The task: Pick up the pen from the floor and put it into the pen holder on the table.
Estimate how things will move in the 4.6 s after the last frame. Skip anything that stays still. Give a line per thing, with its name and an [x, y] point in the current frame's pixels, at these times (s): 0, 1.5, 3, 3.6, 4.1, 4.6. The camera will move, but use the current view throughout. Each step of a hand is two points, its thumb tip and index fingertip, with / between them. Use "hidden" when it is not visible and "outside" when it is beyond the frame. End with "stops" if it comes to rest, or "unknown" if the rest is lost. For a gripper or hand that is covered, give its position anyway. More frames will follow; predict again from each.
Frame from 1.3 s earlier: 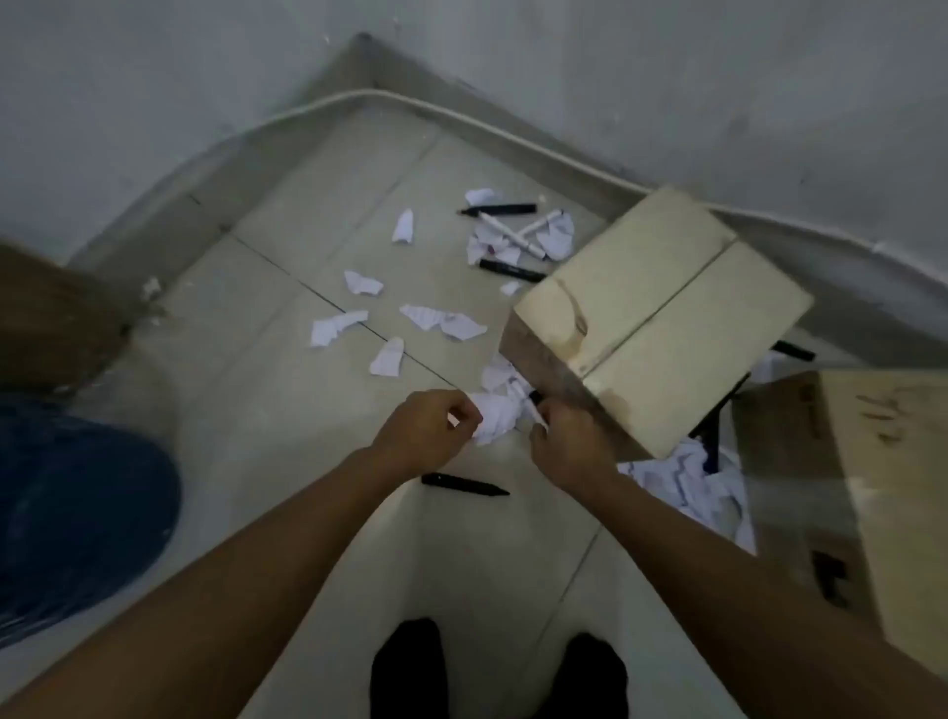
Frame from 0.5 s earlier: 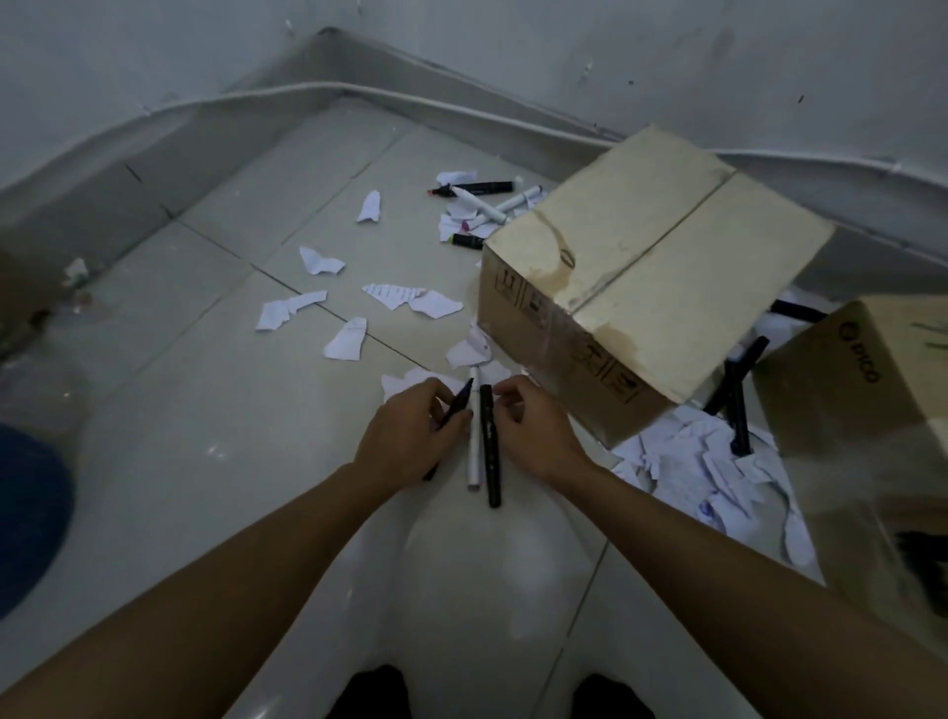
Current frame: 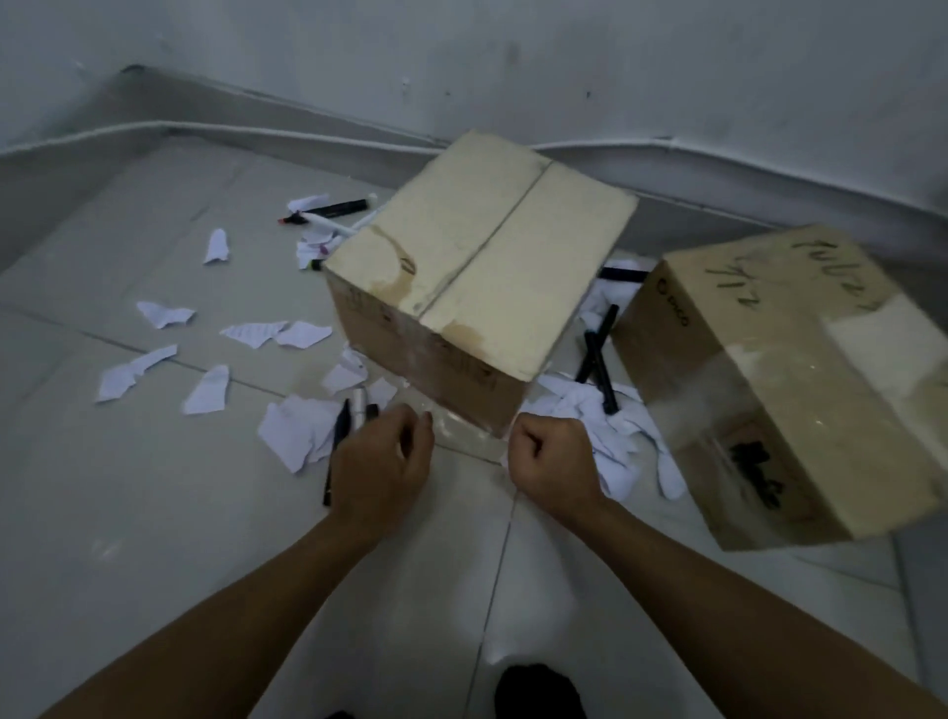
bunch of black and white markers: [350, 422] [360, 425] [324, 402] [294, 347] outside hidden
pair of black markers: [598, 356] [394, 415] [379, 393] [343, 317] outside hidden
left hand: [421, 417]/[412, 444] [380, 444]/[383, 451] [344, 413]/[331, 405] [302, 342]/[304, 352] outside unknown
right hand: [531, 434]/[536, 460] [416, 452]/[407, 443] [377, 433]/[392, 419] [368, 369]/[356, 337] outside unknown

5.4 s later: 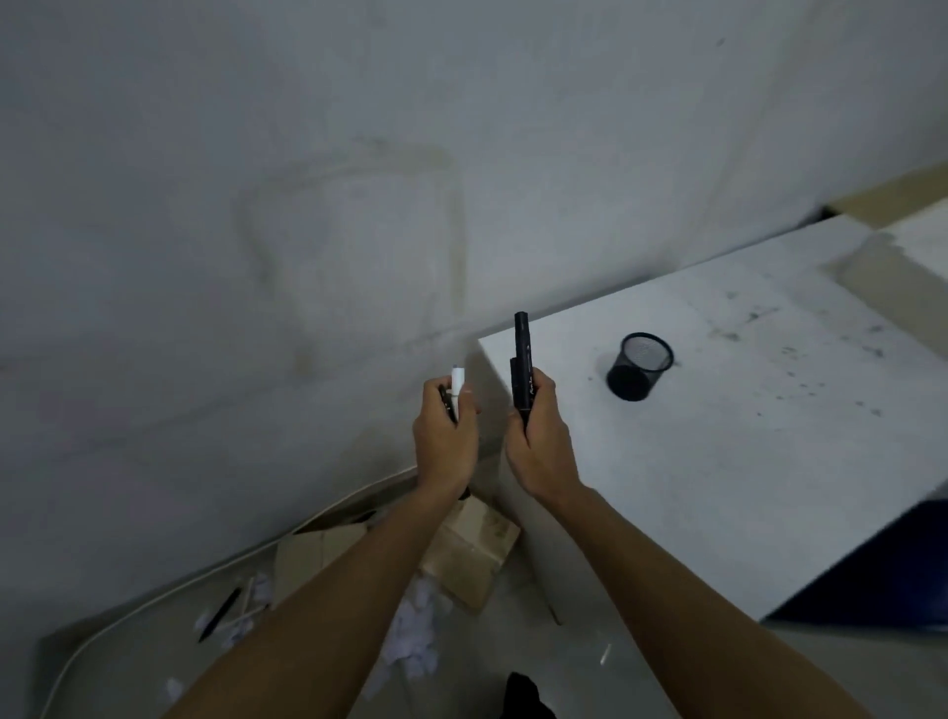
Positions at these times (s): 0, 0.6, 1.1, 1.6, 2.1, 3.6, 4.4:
bunch of black and white markers: [453, 391] [583, 330] [609, 316] [614, 315] [619, 322] hidden hidden
pair of black markers: [523, 368] [668, 288] [670, 286] [673, 299] [660, 319] hidden hidden
left hand: [465, 386]/[463, 386] [596, 327]/[590, 328] [620, 312]/[613, 316] [625, 311]/[619, 314] [629, 319]/[623, 323] [626, 297]/[634, 298] [329, 499]/[345, 492]
right hand: [510, 407]/[523, 367] [644, 323]/[663, 300] [652, 312]/[668, 294] [662, 322]/[678, 304] [662, 334]/[673, 322] [673, 310]/[672, 310] [389, 477]/[385, 481]

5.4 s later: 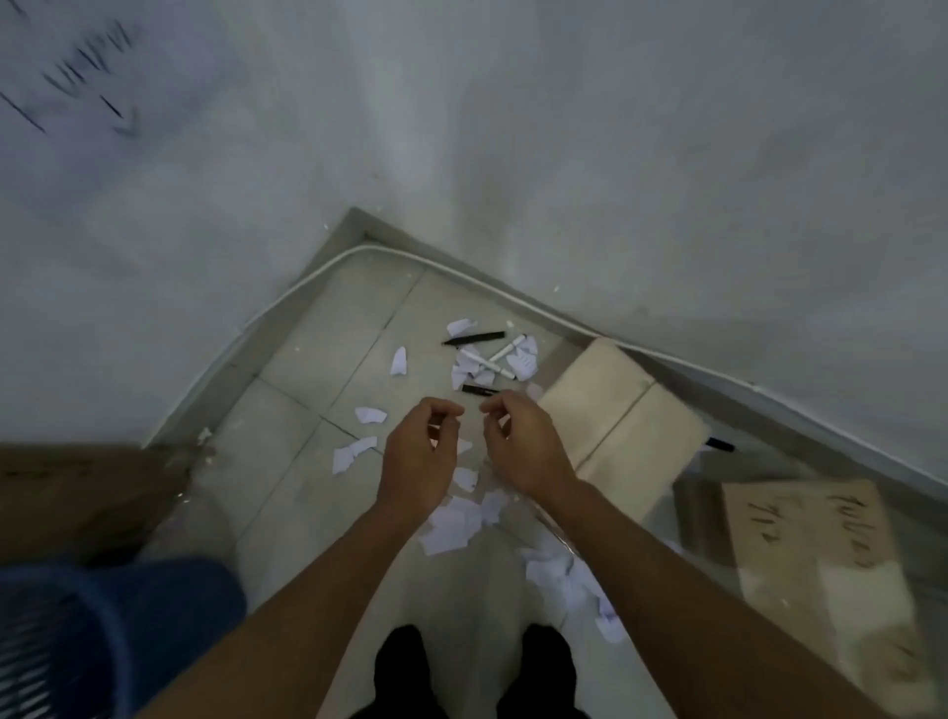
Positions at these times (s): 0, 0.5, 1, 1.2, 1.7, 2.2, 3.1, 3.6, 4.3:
black marker and pink-capped white marker: [477, 340] [477, 340] [477, 340] [491, 346] [488, 333] [473, 334] [451, 343] [586, 223] hidden
green-ended black marker and red-tipped white marker: [480, 390] [480, 390] [480, 390] [482, 409] [486, 408] [481, 391] [502, 344] [690, 274] hidden
left hand: [447, 420]/[462, 414] [459, 351]/[468, 345] [474, 346]/[476, 326] [475, 348]/[478, 335] [491, 343]/[482, 342] [474, 343]/[464, 341] [462, 340]/[464, 355] [608, 229]/[582, 286] unknown
right hand: [493, 420]/[483, 412] [486, 369]/[491, 353] [484, 412]/[484, 377] [487, 410]/[480, 384] [492, 407]/[487, 387] [490, 395]/[499, 396] [489, 339]/[490, 351] [645, 273]/[649, 325] unknown

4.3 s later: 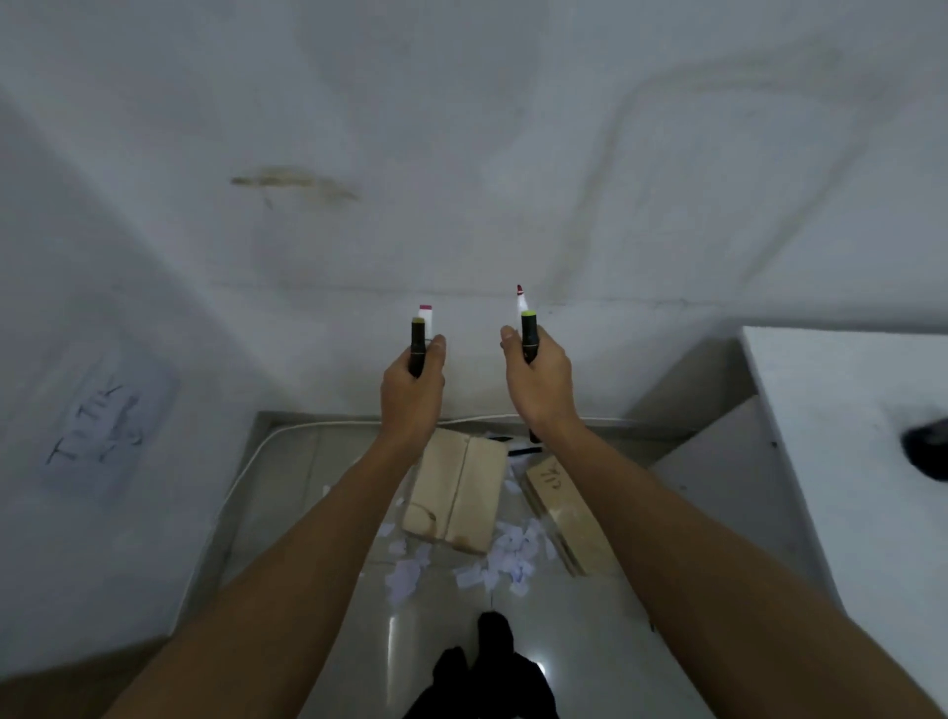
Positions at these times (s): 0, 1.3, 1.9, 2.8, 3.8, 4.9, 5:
black marker and pink-capped white marker: [419, 340] outside outside outside outside hidden hidden
green-ended black marker and red-tipped white marker: [529, 329] outside outside outside hidden hidden hidden
left hand: [438, 340]/[442, 369] outside outside outside outside [526, 436]/[535, 431] [509, 445]/[518, 440]
right hand: [509, 329]/[506, 354] outside outside outside outside [582, 418]/[582, 428] [558, 427]/[556, 435]

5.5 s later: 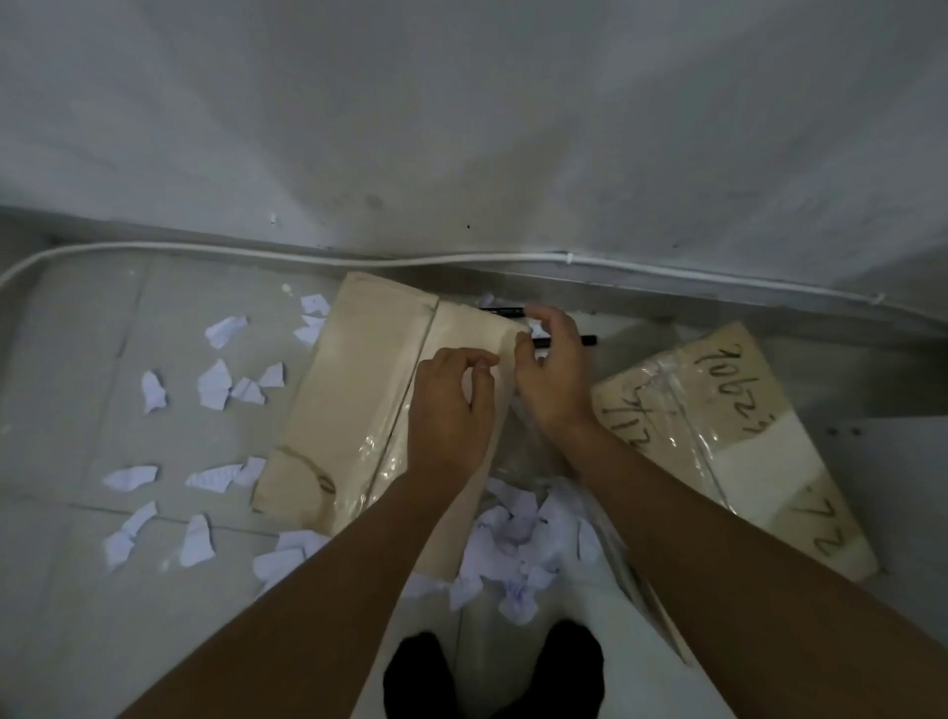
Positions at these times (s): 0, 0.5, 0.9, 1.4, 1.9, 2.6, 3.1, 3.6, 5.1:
black marker: [504, 313] [504, 313] [512, 314] [502, 309] [559, 268] hidden hidden hidden hidden
black marker: [569, 341] [569, 341] [570, 342] [572, 371] [596, 307] hidden hidden hidden hidden
stained plain cardboard box: [388, 415] [321, 447] [316, 422] stops
left hand: [476, 366]/[489, 360] [465, 331]/[476, 325] [505, 318]/[493, 308] [494, 336]/[473, 309] [544, 319]/[534, 306] unknown
right hand: [525, 334]/[521, 314] [478, 356]/[447, 375] [512, 349]/[530, 326] [516, 356]/[529, 333] [613, 269]/[606, 271] unknown

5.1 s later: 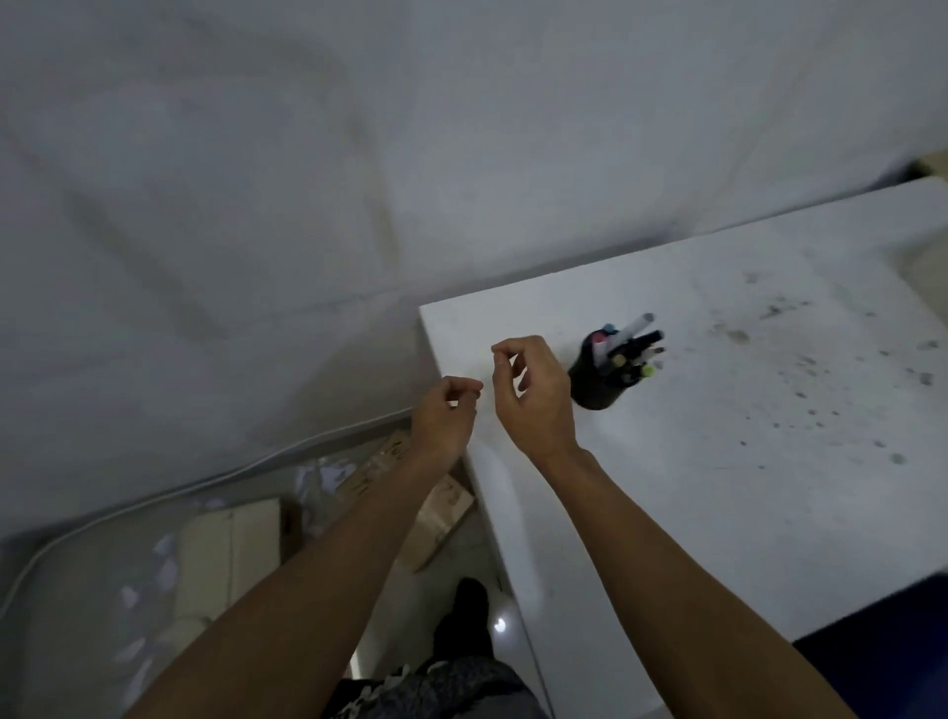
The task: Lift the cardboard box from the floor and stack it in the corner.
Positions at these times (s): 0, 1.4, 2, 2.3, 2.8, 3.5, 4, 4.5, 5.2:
stained plain cardboard box: [227, 566] [227, 566] [224, 576] [207, 582] [56, 631] [35, 619] [38, 618] [46, 615] [46, 615]
left hand: [469, 386]/[482, 384] [146, 620]/[148, 612] [219, 607]/[180, 656] [189, 625]/[155, 666] [31, 698]/outside [10, 675]/outside [14, 675]/outside [8, 662]/outside [98, 598]/[104, 590]
right hand: [504, 359]/[498, 353] [184, 557]/[178, 559] [222, 542]/[224, 526] [207, 544]/[206, 528] [56, 578]/[51, 568] [47, 569]/[40, 564] [38, 569]/[33, 567] [28, 591]/[24, 586] [118, 568]/[116, 570]

